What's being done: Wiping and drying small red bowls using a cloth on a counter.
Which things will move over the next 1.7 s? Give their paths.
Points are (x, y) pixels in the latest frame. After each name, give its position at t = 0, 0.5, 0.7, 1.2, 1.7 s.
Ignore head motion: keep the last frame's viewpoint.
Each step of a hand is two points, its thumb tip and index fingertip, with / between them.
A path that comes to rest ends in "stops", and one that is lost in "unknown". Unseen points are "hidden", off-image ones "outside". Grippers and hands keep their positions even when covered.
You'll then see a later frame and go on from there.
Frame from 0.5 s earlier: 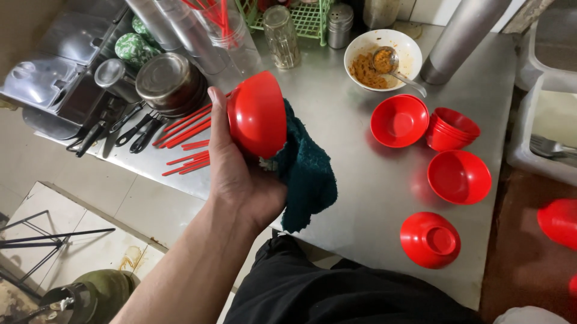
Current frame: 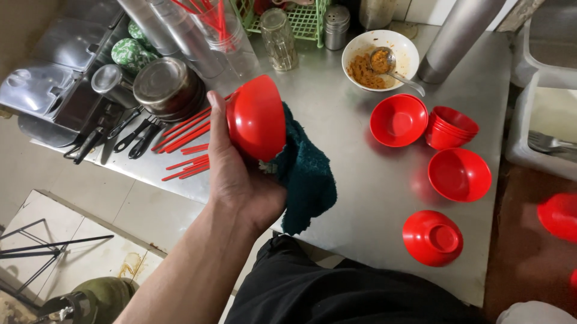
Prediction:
small red bowl: (257, 118) (286, 97) (308, 88) (240, 57) (235, 51)
dark teal cloth: (305, 176) (320, 162) (356, 131) (257, 81) (245, 78)
left hand: (205, 94)/(275, 103) (246, 60)/(308, 79) (265, 55)/(323, 86) (210, 13)/(263, 39) outside/(269, 39)

